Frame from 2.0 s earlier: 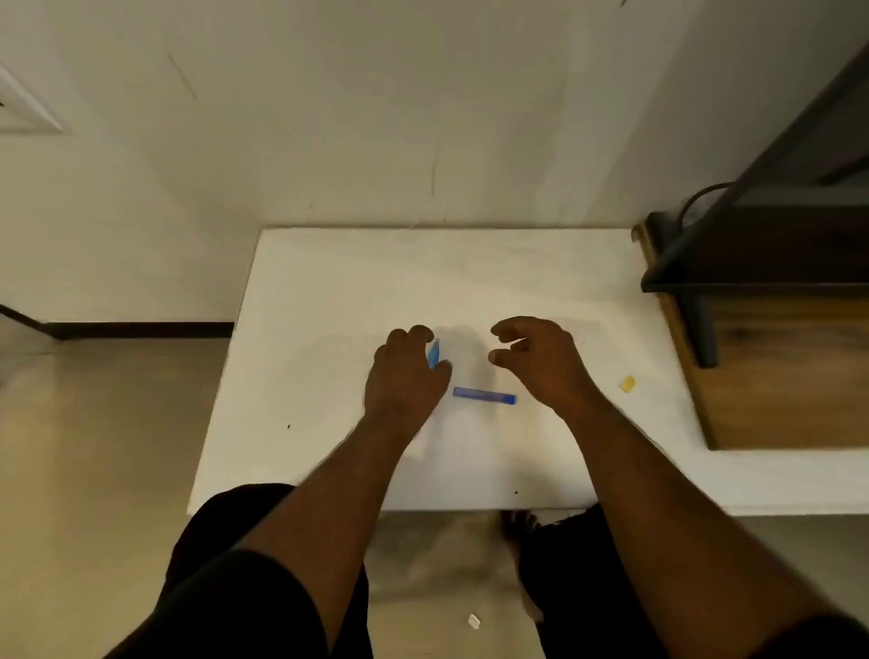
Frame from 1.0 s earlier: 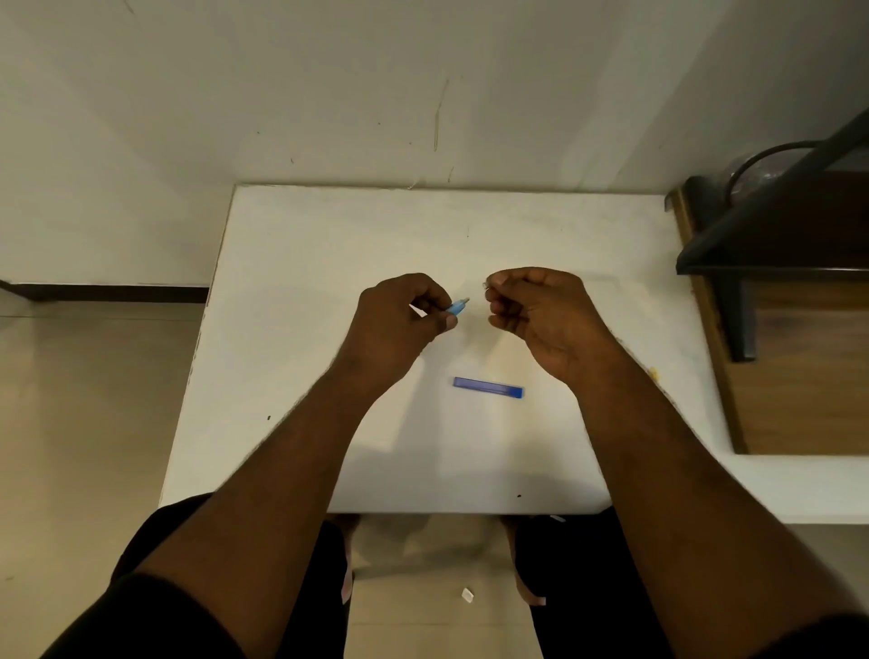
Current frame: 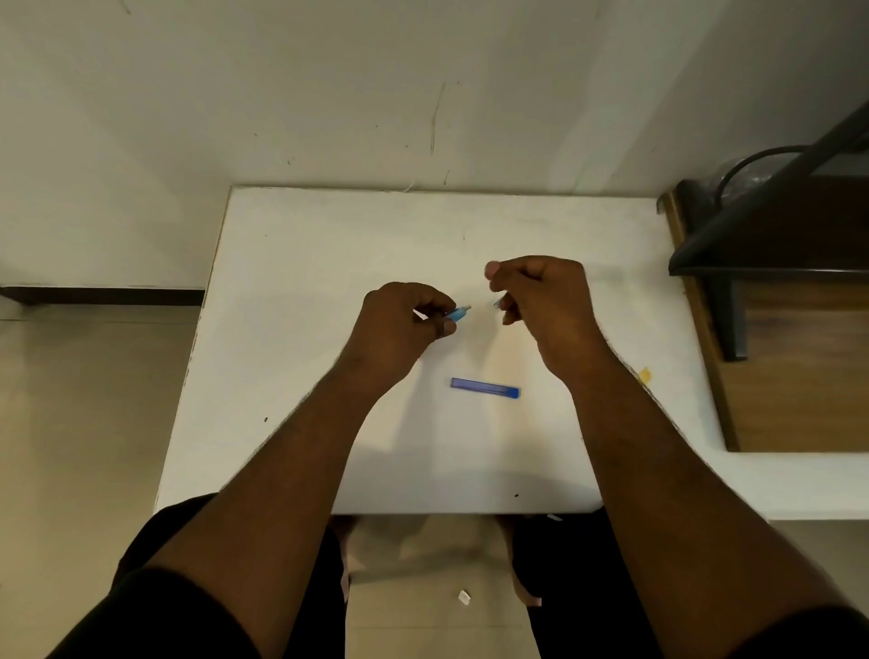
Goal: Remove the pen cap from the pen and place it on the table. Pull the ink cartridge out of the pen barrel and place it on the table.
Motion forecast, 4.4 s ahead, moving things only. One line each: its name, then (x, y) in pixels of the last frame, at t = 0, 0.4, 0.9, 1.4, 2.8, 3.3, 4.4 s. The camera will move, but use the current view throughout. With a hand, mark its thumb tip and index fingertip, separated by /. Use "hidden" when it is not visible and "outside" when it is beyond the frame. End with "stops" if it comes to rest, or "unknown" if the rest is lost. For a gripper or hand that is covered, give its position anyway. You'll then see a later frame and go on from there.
blue mechanical pencil: (452, 317) (452, 316) (444, 309) (415, 384) stops
small pencil eraser: (468, 307) hidden hidden hidden (485, 329) stops
translucent purple lead case: (485, 387) (485, 387) (485, 387) (485, 387) (460, 302) (465, 310) (469, 320)
blue lead case cap: (513, 393) (513, 393) (513, 393) (513, 393) (475, 290) (478, 292) (515, 346)
left hand: (450, 323)/(451, 308) (452, 319)/(453, 306) (442, 314)/(440, 302) (441, 343)/(430, 333) (466, 308)/(454, 304) (471, 321)/(460, 317) (475, 328)/(468, 323)
right hand: (495, 266)/(490, 272) (470, 302)/(465, 304) (505, 296)/(496, 297) (496, 321)/(490, 327) (480, 276)/(476, 280) (484, 284)/(477, 288) (512, 323)/(507, 312)

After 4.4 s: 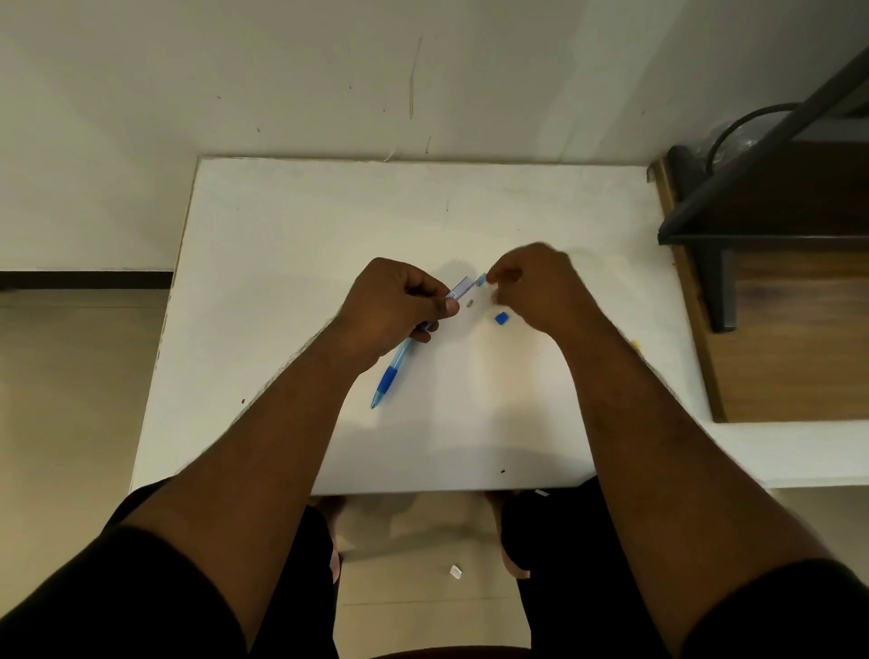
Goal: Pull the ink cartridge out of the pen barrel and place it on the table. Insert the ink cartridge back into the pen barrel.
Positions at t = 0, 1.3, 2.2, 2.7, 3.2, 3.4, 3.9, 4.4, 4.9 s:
blue mechanical pencil: (399, 360) (399, 360) (402, 356) (416, 305) (432, 279) (452, 269) (430, 284) (437, 289) (384, 271)
translucent purple lead case: (452, 294) (414, 243) (454, 357) stops
left hand: (458, 302)/(451, 297) (423, 236)/(421, 234) (431, 331)/(393, 318) (418, 306)/(409, 297) (436, 284)/(428, 277) (450, 276)/(450, 272) (471, 289)/(468, 278) (474, 287)/(463, 288) (429, 229)/(426, 230)
right hand: (498, 297)/(492, 286) (488, 245)/(477, 255) (482, 281)/(466, 258) (482, 285)/(466, 260) (510, 211)/(488, 225) (540, 184)/(485, 207) (529, 186)/(449, 233) (511, 191)/(435, 248) (432, 258)/(431, 252)

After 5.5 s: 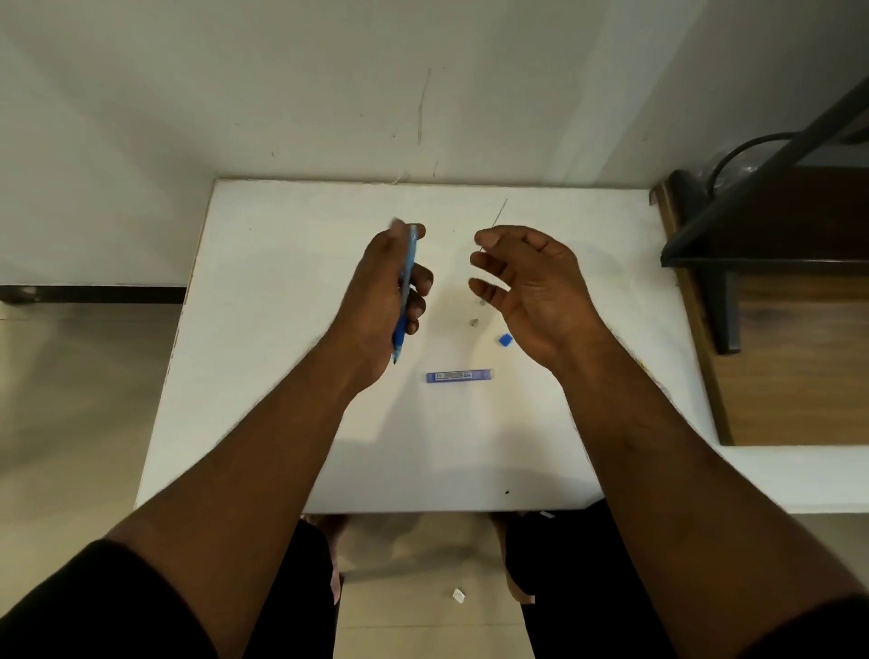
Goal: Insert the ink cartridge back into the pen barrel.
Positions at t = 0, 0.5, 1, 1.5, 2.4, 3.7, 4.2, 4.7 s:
blue mechanical pencil: (405, 292) (449, 316) (444, 313) (442, 312) (441, 300) (441, 291) (447, 272) (449, 270)
small pencil eraser: (474, 322) (474, 322) (474, 322) (474, 322) (474, 322) (467, 233) (457, 249) (450, 244)
left hand: (403, 223)/(434, 237) (459, 274)/(480, 276) (454, 268)/(475, 270) (453, 268)/(474, 270) (448, 264)/(465, 249) (450, 265)/(453, 245) (451, 271)/(459, 251) (451, 273)/(458, 256)
right hand: (481, 244)/(480, 240) (485, 235)/(482, 233) (486, 234)/(478, 232) (482, 233)/(475, 234) (464, 249)/(460, 241) (481, 234)/(474, 222) (470, 247)/(458, 235) (465, 254)/(452, 252)

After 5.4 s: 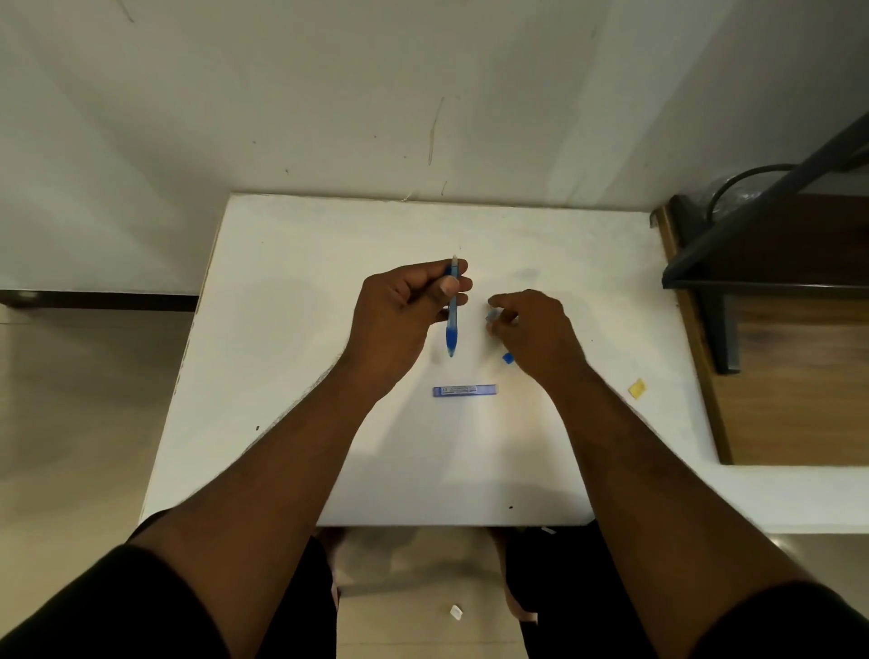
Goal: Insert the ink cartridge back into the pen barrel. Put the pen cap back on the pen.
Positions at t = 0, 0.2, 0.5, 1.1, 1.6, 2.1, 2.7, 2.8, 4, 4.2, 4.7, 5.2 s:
blue mechanical pencil: (452, 307) (452, 308) (450, 308) (456, 281) (460, 283) (460, 292) (439, 334) (436, 339) hidden hidden hidden hidden
translucent light blue pencil cap: (493, 315) (493, 316) (481, 297) (480, 258) (474, 273) (472, 285) (448, 326) (443, 332) hidden hidden hidden hidden
small pencil eraser: (454, 258) (455, 260) (457, 260) (472, 268) hidden hidden hidden hidden hidden hidden hidden hidden
translucent purple lead case: (464, 390) (464, 390) (464, 390) (464, 390) (464, 390) (464, 390) (464, 390) (464, 390) (460, 310) (458, 308) (459, 307) (465, 316)
blue lead case cap: (508, 357) (508, 357) (508, 357) (508, 357) (508, 357) (508, 357) (508, 357) (507, 360) (490, 286) (484, 286) (479, 291) (486, 307)
left hand: (448, 281)/(459, 261) (451, 281)/(462, 260) (452, 278)/(461, 265) (449, 279)/(462, 267) (462, 288)/(442, 235) (461, 299)/(453, 290) (443, 335)/(443, 306) (435, 337)/(440, 317) (465, 316)/(450, 317) (463, 312)/(459, 294) (462, 307)/(460, 314) (463, 313)/(465, 316)
right hand: (495, 314)/(492, 299) (493, 312)/(493, 302) (484, 300)/(484, 299) (489, 266)/(486, 247) (479, 275)/(474, 259) (474, 292)/(471, 271) (493, 349)/(500, 338) (495, 361)/(506, 347) (494, 289)/(490, 277) (487, 288)/(488, 279) (480, 295)/(481, 290) (489, 309)/(490, 304)

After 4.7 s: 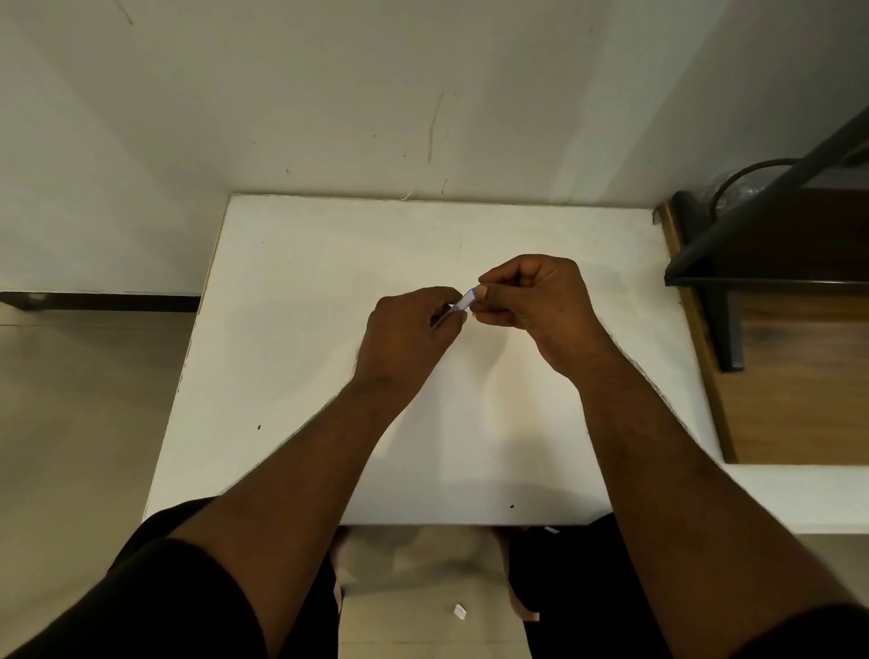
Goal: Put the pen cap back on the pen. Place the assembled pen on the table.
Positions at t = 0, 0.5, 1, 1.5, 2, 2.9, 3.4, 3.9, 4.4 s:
blue mechanical pencil: hidden hidden hidden hidden (423, 337) (539, 282) (542, 285) (535, 291) (530, 292)
translucent light blue pencil cap: hidden hidden hidden hidden (438, 323) (585, 226) (592, 230) (571, 233) (561, 238)
translucent purple lead case: (458, 306) (464, 316) (467, 323) (464, 335) (477, 363) stops
blue lead case cap: (478, 289) (485, 306) (484, 321) (491, 319) (501, 351) stops
left hand: (461, 306)/(459, 313) (462, 312)/(465, 315) (457, 317)/(457, 328) (449, 310)/(438, 314) (418, 341)/(405, 338) (452, 296)/(464, 313) (455, 302)/(467, 322) (460, 310)/(471, 333) (461, 310)/(469, 333)
right hand: (480, 294)/(481, 289) (489, 308)/(490, 303) (486, 322)/(488, 319) (493, 319)/(492, 314) (473, 315)/(474, 313) (577, 206)/(544, 266) (581, 213)/(557, 271) (562, 205)/(546, 276) (549, 209)/(535, 285)

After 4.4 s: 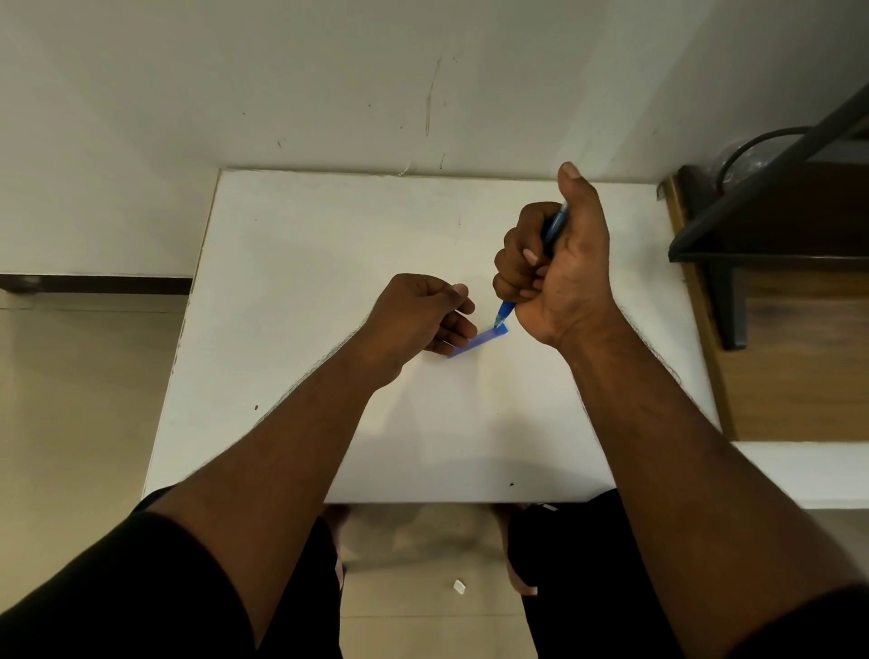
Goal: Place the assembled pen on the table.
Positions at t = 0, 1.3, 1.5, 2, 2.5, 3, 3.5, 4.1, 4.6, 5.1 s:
blue mechanical pencil: (532, 266) (549, 260) (551, 258) (556, 258) (550, 260) (549, 261) (550, 263) (552, 260) (557, 260) (526, 241)
translucent light blue pencil cap: (565, 209) (602, 202) (606, 200) (616, 201) (606, 204) (603, 205) (606, 205) (609, 203) (616, 207) (580, 189)
left hand: (461, 287)/(469, 311) (461, 287)/(471, 311) (460, 286)/(470, 311) (461, 286)/(469, 312) (461, 287)/(471, 312) (461, 287)/(471, 312) (448, 258)/(474, 303) (449, 265)/(470, 298) (448, 264)/(469, 297) (429, 298)/(427, 285)
right hand: (553, 179)/(538, 257) (595, 175)/(572, 245) (607, 173)/(574, 246) (612, 174)/(578, 245) (601, 174)/(573, 246) (596, 178)/(571, 247) (601, 180)/(566, 246) (602, 179)/(573, 244) (615, 183)/(583, 242) (558, 196)/(539, 207)

